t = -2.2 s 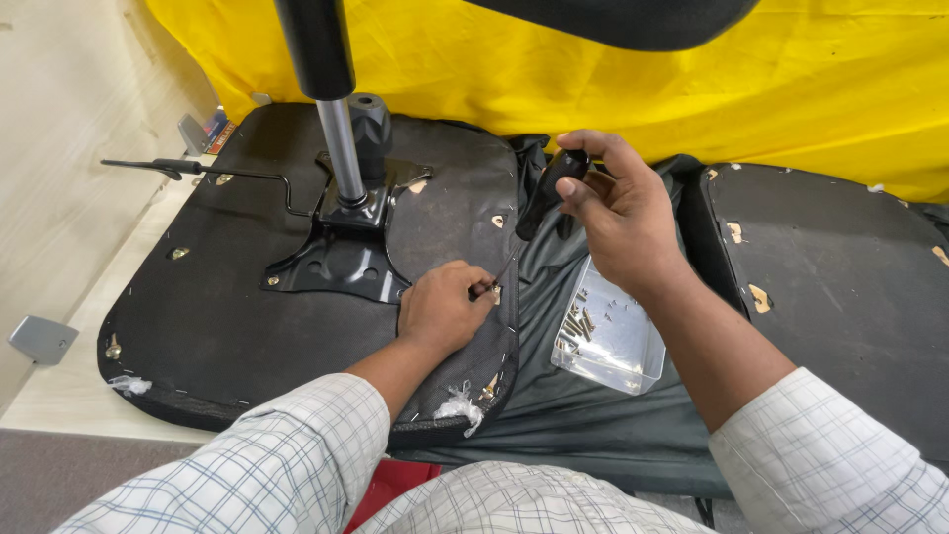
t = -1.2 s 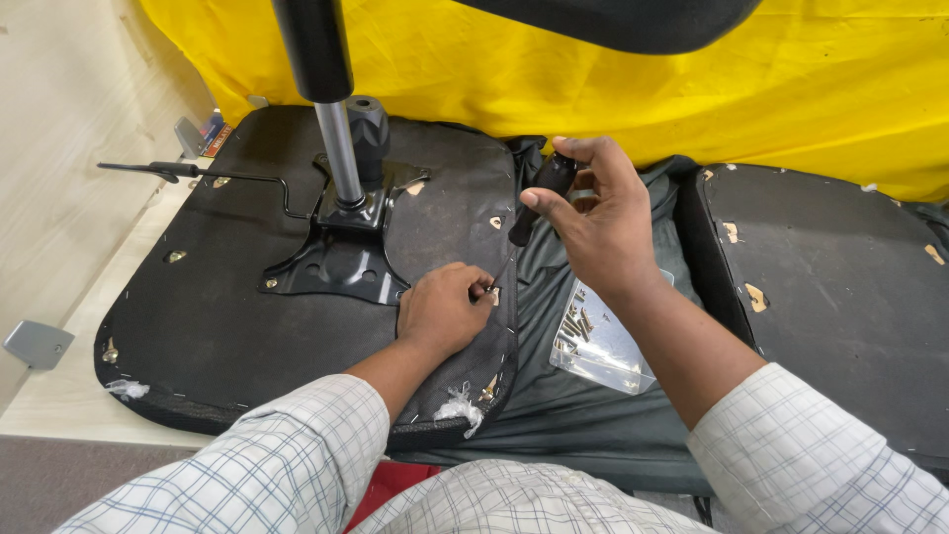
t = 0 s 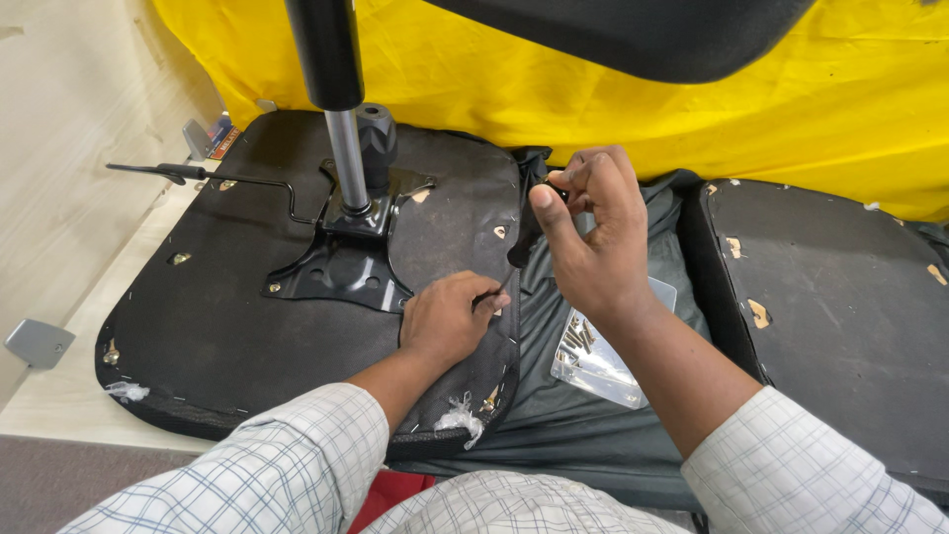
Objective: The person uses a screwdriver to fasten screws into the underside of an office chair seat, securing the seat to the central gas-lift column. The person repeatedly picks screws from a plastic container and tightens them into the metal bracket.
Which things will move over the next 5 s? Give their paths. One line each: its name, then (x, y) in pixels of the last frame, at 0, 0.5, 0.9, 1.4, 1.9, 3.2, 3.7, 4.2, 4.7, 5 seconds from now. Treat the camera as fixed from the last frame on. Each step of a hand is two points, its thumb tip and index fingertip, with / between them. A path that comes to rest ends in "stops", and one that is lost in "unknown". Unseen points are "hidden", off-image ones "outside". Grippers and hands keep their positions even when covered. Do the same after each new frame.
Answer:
right hand: (530, 183)/(561, 184) (518, 201)/(549, 188) (515, 198)/(549, 186) (527, 195)/(554, 177) (525, 198)/(544, 187) (548, 177)/(560, 172) (553, 174)/(564, 170) (545, 194)/(561, 183) (541, 201)/(571, 184) (553, 190)/(557, 180)

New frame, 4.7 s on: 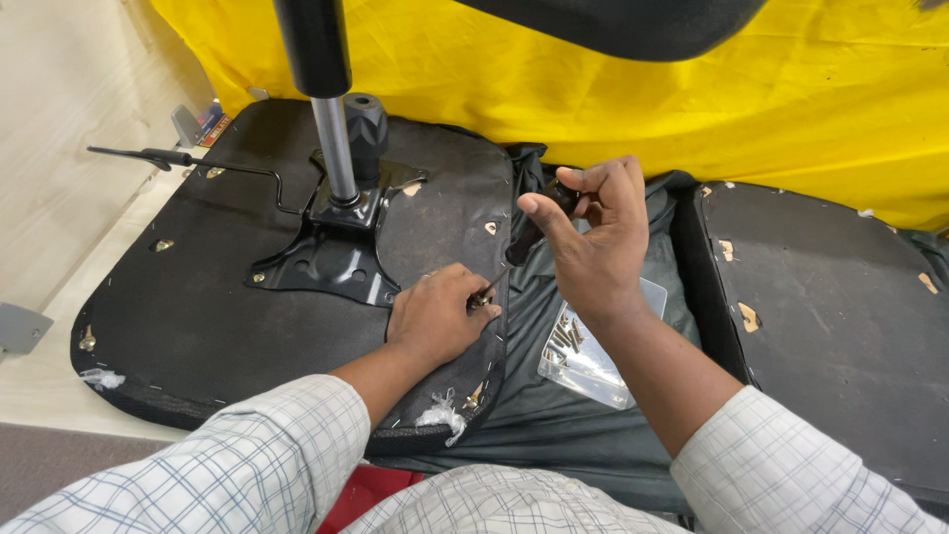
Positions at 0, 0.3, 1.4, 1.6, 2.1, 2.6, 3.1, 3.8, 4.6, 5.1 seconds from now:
black-handled screwdriver: (528, 236) (519, 232) (503, 235) (514, 244) (509, 246) (506, 244) (500, 241) (499, 244) (482, 246) (498, 244)
left hand: (496, 313)/(484, 299) (496, 313)/(485, 298) (497, 316)/(483, 297) (496, 315)/(482, 294) (495, 309)/(482, 301) (502, 299)/(486, 296) (495, 293)/(485, 304) (493, 302)/(480, 296) (490, 293)/(483, 294) (501, 307)/(487, 288)
right hand: (531, 200)/(561, 183) (542, 189)/(546, 179) (511, 196)/(529, 186) (527, 189)/(556, 203) (498, 203)/(549, 205) (499, 201)/(551, 200) (499, 205)/(535, 195) (492, 211)/(517, 193) (502, 216)/(506, 198) (496, 216)/(513, 180)

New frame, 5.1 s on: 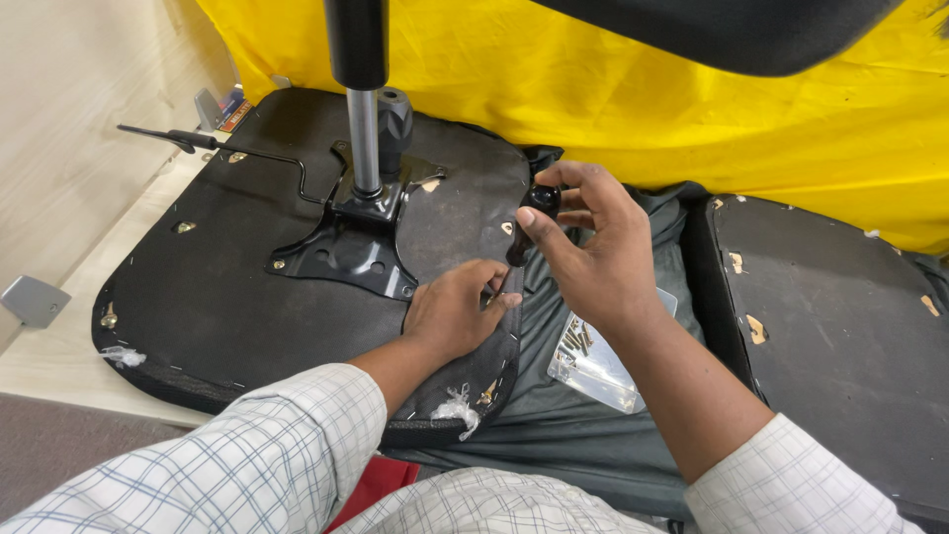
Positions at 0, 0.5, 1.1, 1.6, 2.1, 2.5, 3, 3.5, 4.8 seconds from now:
black-handled screwdriver: (522, 240) (532, 243) (535, 241) (530, 245) (532, 245) (533, 243) (532, 251) (541, 250) (548, 254)
left hand: (515, 305)/(501, 286) (544, 265)/(519, 217) (558, 254)/(536, 177) (549, 266)/(532, 213) (505, 305)/(499, 293) (502, 299)/(499, 292) (503, 298)/(496, 291) (503, 306)/(496, 288) (508, 295)/(498, 289)
right hand: (522, 213)/(540, 178) (520, 217)/(570, 190) (545, 220)/(562, 190) (551, 221)/(558, 186) (561, 213)/(555, 187) (561, 219)/(553, 192) (568, 229)/(562, 209) (570, 225)/(573, 205) (560, 236)/(577, 209)

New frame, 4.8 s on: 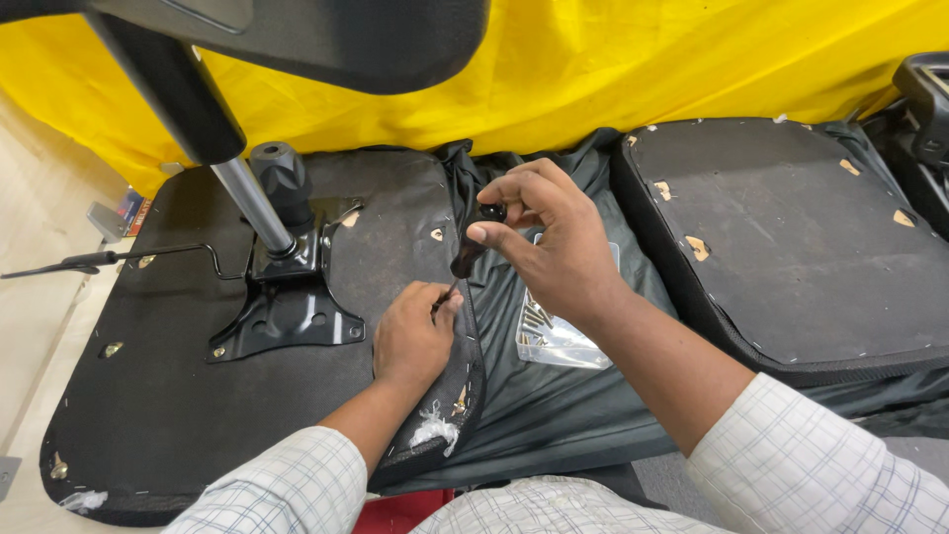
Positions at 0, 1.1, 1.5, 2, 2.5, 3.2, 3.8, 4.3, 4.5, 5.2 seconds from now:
black-handled screwdriver: (469, 254) (464, 256) (457, 252) (455, 252) (459, 255) (452, 252) (443, 270) (457, 261) (443, 263) (449, 258)
right hand: (473, 233)/(481, 201) (464, 225)/(478, 201) (480, 219)/(466, 197) (471, 232)/(475, 199) (463, 231)/(470, 205) (468, 237)/(462, 201) (439, 259)/(456, 215) (441, 246)/(467, 211) (456, 239)/(456, 219) (463, 233)/(449, 215)

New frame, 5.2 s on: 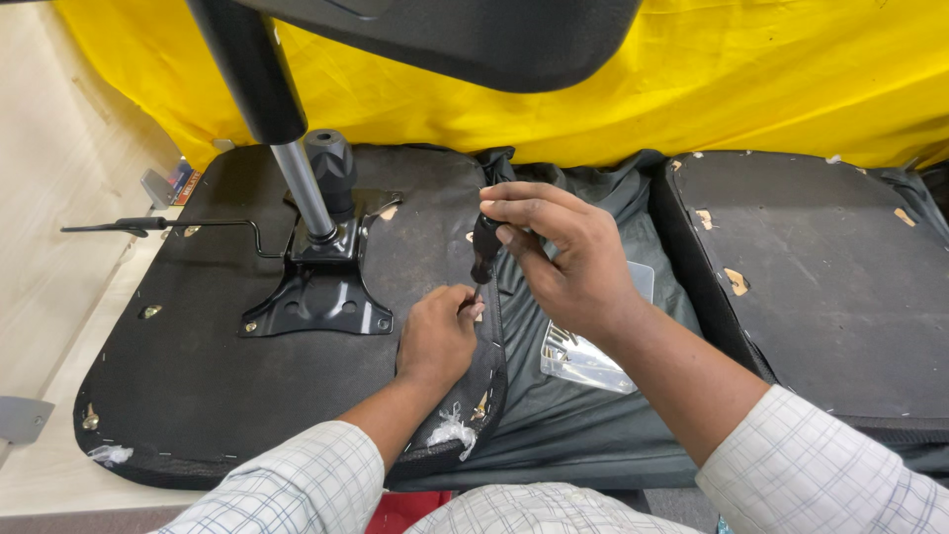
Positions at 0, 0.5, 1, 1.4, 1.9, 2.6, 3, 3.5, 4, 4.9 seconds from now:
right hand: (500, 236)/(489, 216) (511, 228)/(513, 216) (503, 217)/(500, 186) (487, 223)/(473, 178) (465, 220)/(460, 182) (468, 217)/(462, 188) (467, 209)/(485, 176) (464, 221)/(477, 187) (454, 216)/(489, 178) (477, 166)/(482, 201)

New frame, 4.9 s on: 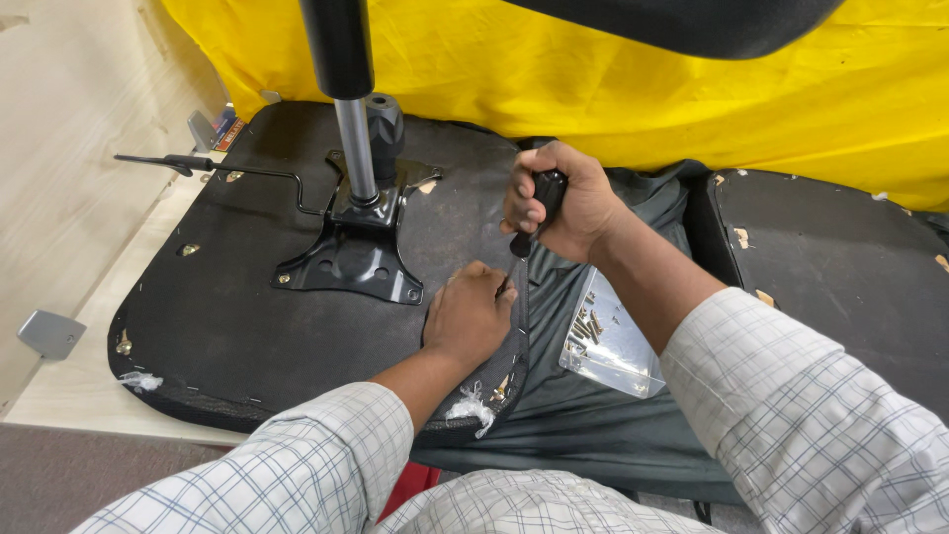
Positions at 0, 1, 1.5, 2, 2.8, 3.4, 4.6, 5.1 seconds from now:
black-handled screwdriver: (529, 228) (522, 233) (532, 241) (524, 229) (512, 247) (539, 227) (525, 235) (540, 229)
right hand: (532, 152)/(531, 189) (548, 144)/(523, 186) (528, 147)/(538, 203) (522, 150)/(531, 177) (530, 141)/(521, 188) (557, 150)/(550, 172) (532, 147)/(535, 190) (553, 148)/(557, 184)

